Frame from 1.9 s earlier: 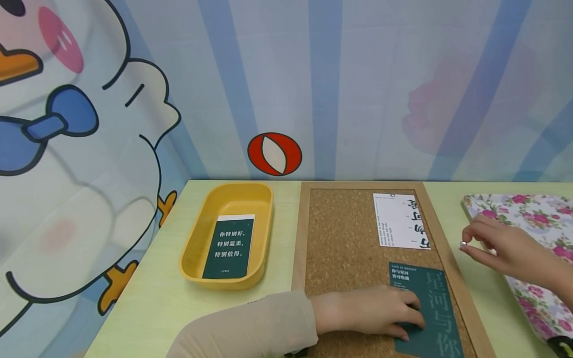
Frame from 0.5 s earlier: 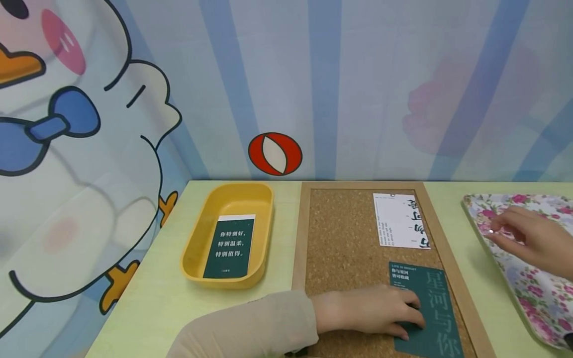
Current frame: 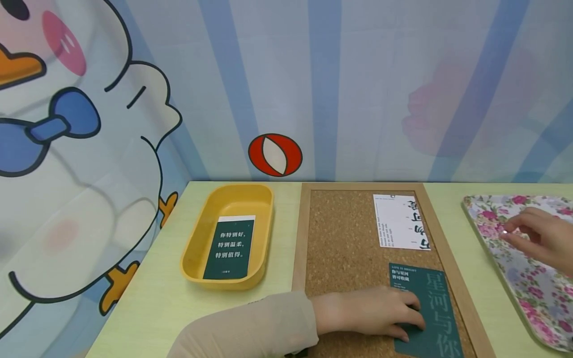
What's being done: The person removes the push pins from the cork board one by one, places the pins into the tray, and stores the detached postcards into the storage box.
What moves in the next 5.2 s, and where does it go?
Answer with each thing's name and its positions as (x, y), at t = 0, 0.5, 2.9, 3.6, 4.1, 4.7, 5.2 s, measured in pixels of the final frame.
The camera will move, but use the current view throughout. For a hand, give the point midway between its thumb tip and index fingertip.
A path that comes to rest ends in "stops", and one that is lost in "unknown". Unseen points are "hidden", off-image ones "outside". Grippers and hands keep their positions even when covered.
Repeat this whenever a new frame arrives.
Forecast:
small white push pin: (504, 232) (519, 231) hidden hidden hidden hidden hidden
left hand: (407, 323) (407, 324) (403, 320) (355, 272) (298, 264) (241, 237) (215, 233)
right hand: (482, 228) (498, 225) (492, 229) (452, 235) (429, 249) (414, 260) (409, 264)

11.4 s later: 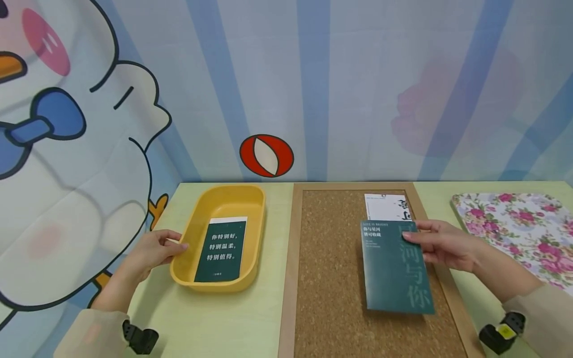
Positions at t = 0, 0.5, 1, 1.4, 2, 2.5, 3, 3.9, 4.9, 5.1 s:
dark green postcard with large faded characters: (395, 266) (391, 257) (387, 255) (381, 252) (374, 249) (367, 246) (358, 242) (339, 235) (320, 228) (316, 228)
right hand: (392, 229) (390, 223) (386, 220) (381, 218) (373, 216) (366, 214) (359, 211) (343, 206) (326, 200) (323, 200)

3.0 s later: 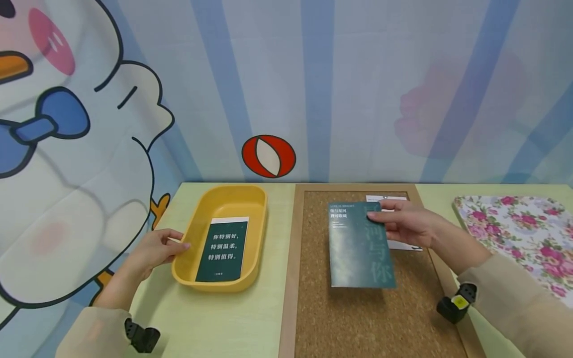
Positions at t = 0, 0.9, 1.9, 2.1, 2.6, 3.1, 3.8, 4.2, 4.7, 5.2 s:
dark green postcard with large faded characters: (359, 244) (341, 236) (321, 229) (318, 229) (306, 229) (298, 228) (275, 229) (266, 230) (250, 232) (239, 229)
right hand: (361, 212) (345, 207) (328, 201) (324, 201) (315, 200) (306, 201) (287, 202) (279, 203) (268, 204) (260, 204)

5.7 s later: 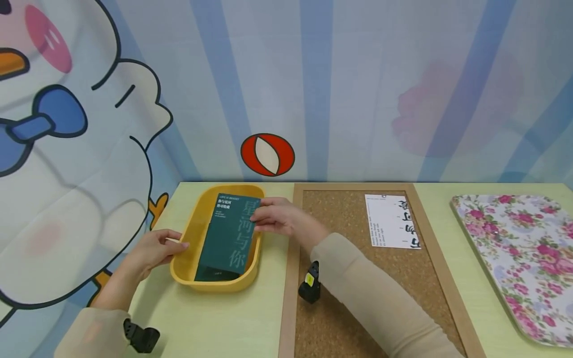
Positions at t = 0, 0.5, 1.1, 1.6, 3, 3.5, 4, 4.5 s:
dark green postcard with large faded characters: (229, 233) (222, 238) (213, 245) (214, 246) (222, 250) stops
left hand: (194, 238) (195, 238) (195, 239) (195, 239) (194, 234) (193, 227) (195, 218) unknown
right hand: (254, 207) (244, 210) (230, 220) (234, 220) (279, 205) (304, 199) (327, 199) unknown

